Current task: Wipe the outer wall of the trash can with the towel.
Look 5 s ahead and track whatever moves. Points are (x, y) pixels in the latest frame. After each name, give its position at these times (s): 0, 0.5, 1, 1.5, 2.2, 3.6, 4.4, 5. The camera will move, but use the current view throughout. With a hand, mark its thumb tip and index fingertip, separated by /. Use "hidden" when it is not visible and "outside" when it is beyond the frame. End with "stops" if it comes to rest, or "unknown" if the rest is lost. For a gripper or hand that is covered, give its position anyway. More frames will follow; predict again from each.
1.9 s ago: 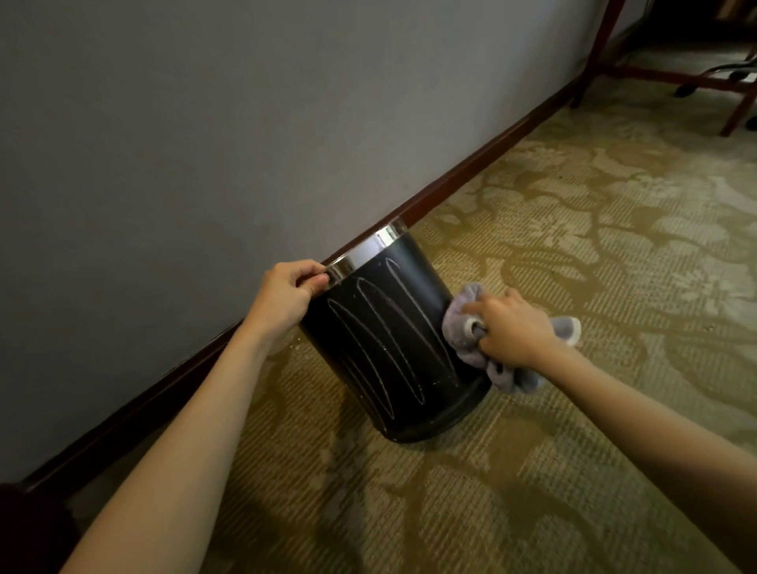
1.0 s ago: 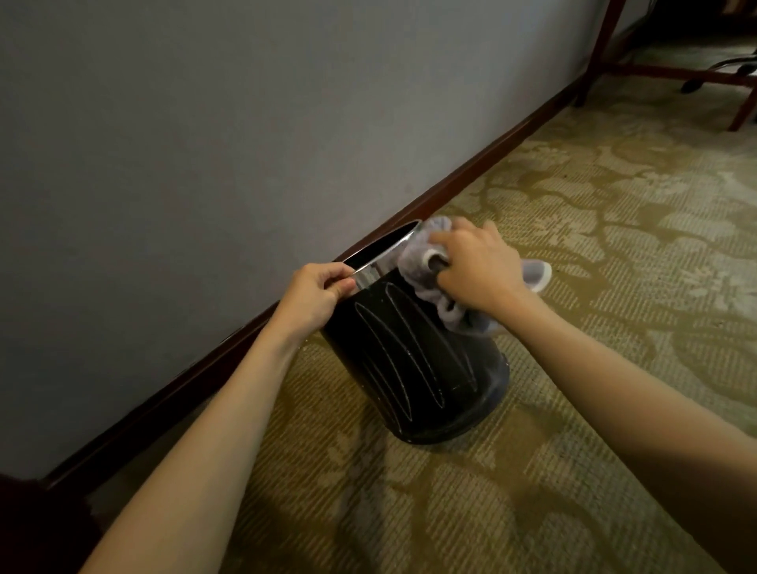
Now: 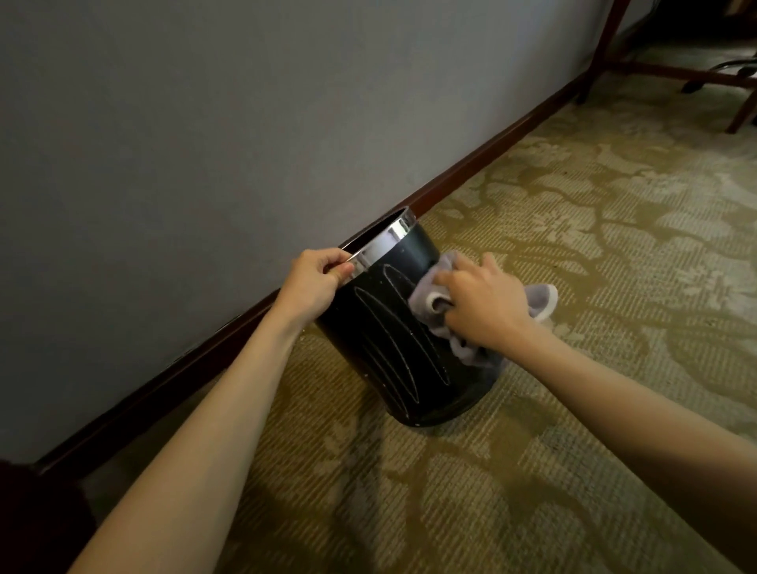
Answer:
black trash can with chrome rim: (405, 322) (393, 316) (407, 317) (412, 313) (413, 306) (396, 332) (403, 328) (407, 336)
gray and purple towel: (467, 308) (486, 327) (481, 309) (474, 282) (535, 348) (514, 338) (492, 311) (479, 308)
left hand: (350, 266)/(360, 275) (343, 258)/(354, 267) (363, 258)/(380, 264) (369, 253)/(379, 265) (333, 276)/(344, 270) (330, 273)/(337, 289) (348, 269)/(356, 282) (354, 278)/(365, 292)
right hand: (441, 308)/(433, 281) (456, 331)/(449, 308) (455, 302)/(447, 284) (437, 289)/(435, 266) (499, 361)/(493, 333) (496, 323)/(477, 308) (449, 292)/(452, 282) (449, 293)/(442, 279)

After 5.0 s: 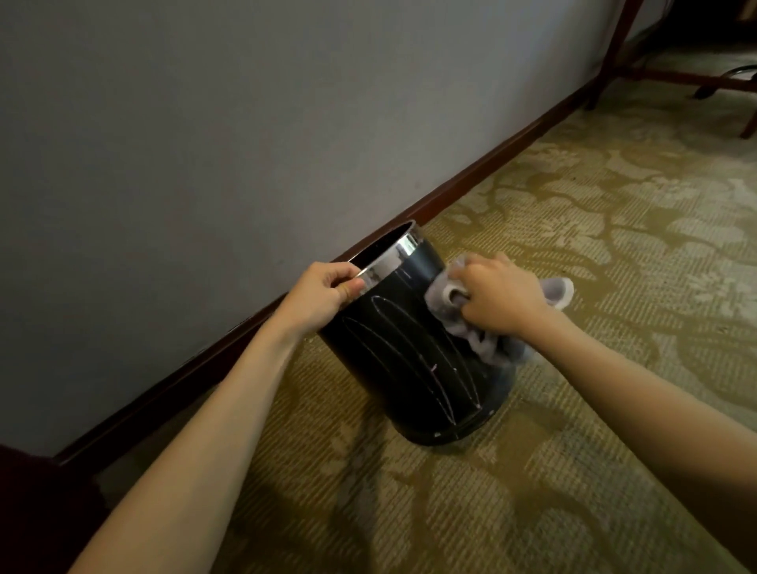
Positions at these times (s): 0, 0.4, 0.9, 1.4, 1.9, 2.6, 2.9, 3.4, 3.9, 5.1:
black trash can with chrome rim: (414, 337) (418, 337) (412, 336) (431, 338) (392, 329) (384, 330) (373, 327) (398, 321) (398, 316) (415, 321)
gray and purple towel: (485, 311) (485, 315) (550, 385) (469, 284) (506, 355) (498, 310) (478, 340) (517, 317) (482, 389) (462, 280)
left hand: (362, 281)/(373, 294) (374, 274)/(386, 285) (364, 273)/(374, 286) (390, 273)/(398, 287) (338, 270)/(349, 279) (302, 287)/(318, 294) (302, 285)/(316, 290) (333, 266)/(345, 280) (334, 262)/(341, 278) (395, 278)/(399, 288)
right hand: (456, 296)/(449, 283) (450, 318)/(446, 290) (491, 383)/(493, 366) (439, 281)/(433, 258) (470, 359)/(465, 343) (475, 317)/(469, 295) (468, 375)/(452, 357) (498, 337)/(487, 311) (466, 447)/(447, 424) (449, 287)/(439, 260)

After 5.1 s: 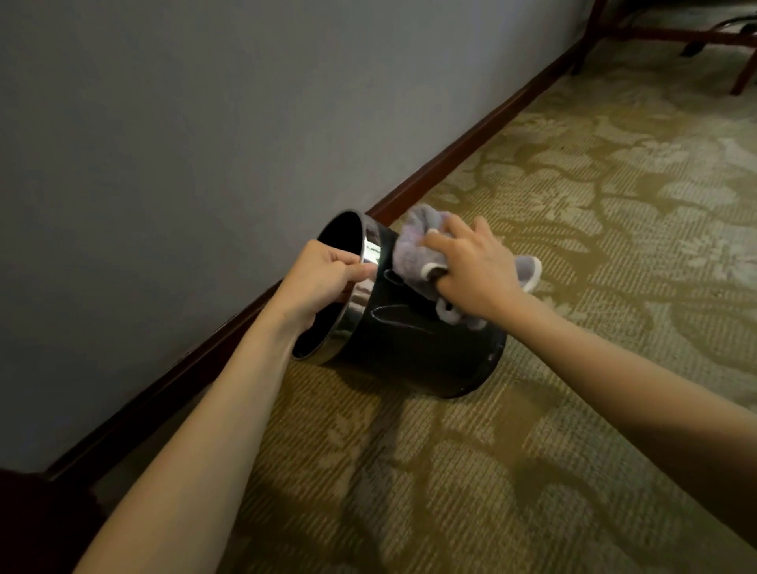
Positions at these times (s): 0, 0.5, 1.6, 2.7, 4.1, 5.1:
black trash can with chrome rim: (400, 310) (392, 295) (403, 305) (401, 345) (399, 334) (364, 328)
gray and purple towel: (447, 263) (422, 321) (491, 301) (455, 282) (509, 322) (491, 296)
left hand: (376, 266)/(381, 277) (364, 253)/(356, 271) (382, 248)/(364, 270) (306, 314)/(314, 324) (327, 293)/(336, 301) (278, 305)/(284, 315)
right hand: (434, 272)/(422, 244) (403, 357)/(387, 343) (477, 313)/(470, 282) (440, 276)/(445, 268) (493, 316)/(490, 296) (474, 320)/(463, 311)

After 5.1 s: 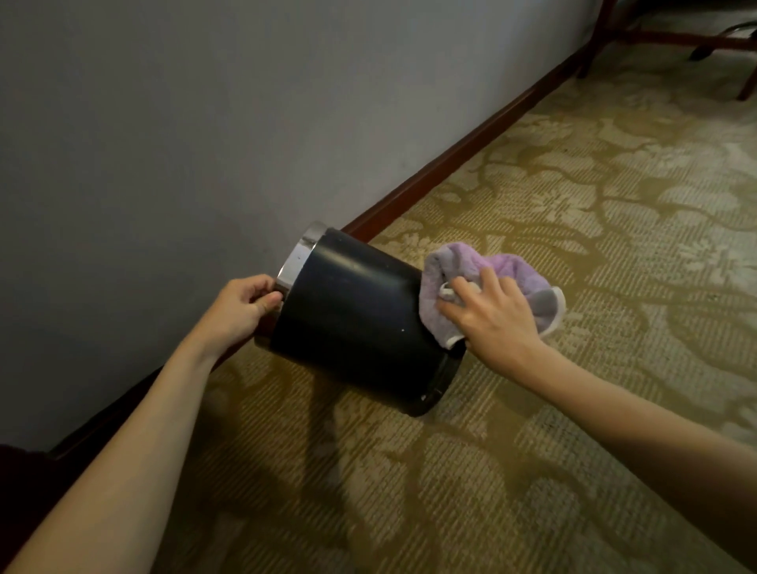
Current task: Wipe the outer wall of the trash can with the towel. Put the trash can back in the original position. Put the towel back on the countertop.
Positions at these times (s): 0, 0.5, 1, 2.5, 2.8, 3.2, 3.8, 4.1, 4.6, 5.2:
black trash can with chrome rim: (361, 320) (367, 306) (374, 309) (368, 293) (365, 255) (367, 275) (361, 274) (361, 274) (361, 274) hidden
gray and purple towel: (485, 291) (498, 314) (533, 286) (520, 223) (504, 230) (481, 258) (400, 229) (360, 152) hidden hidden
left hand: (278, 295)/(284, 305) (295, 268)/(293, 285) (297, 266)/(293, 289) (367, 182)/(372, 189) (353, 206)/(361, 209) (360, 272)/(371, 266) (385, 236)/(398, 242) (340, 151)/(337, 153) unknown
right hand: (468, 314)/(457, 306) (479, 343)/(476, 335) (504, 308)/(491, 289) (516, 205)/(525, 196) (501, 218)/(512, 204) (481, 247)/(491, 237) (406, 217)/(400, 203) (368, 142)/(370, 120) unknown

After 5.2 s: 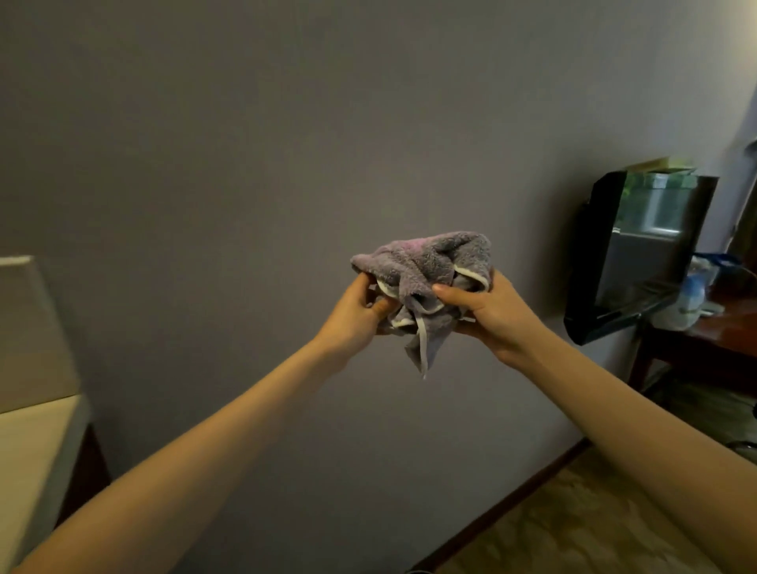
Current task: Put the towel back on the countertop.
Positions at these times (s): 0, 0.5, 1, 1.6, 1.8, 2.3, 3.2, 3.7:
gray and purple towel: (422, 284) (245, 306) (35, 385) outside outside outside outside outside
left hand: (394, 294)/(397, 272) (210, 323)/(226, 288) outside/(4, 372) outside outside outside outside outside
right hand: (431, 290)/(437, 262) (258, 310)/(272, 269) (47, 397)/(67, 352) outside outside outside outside/(25, 394) outside

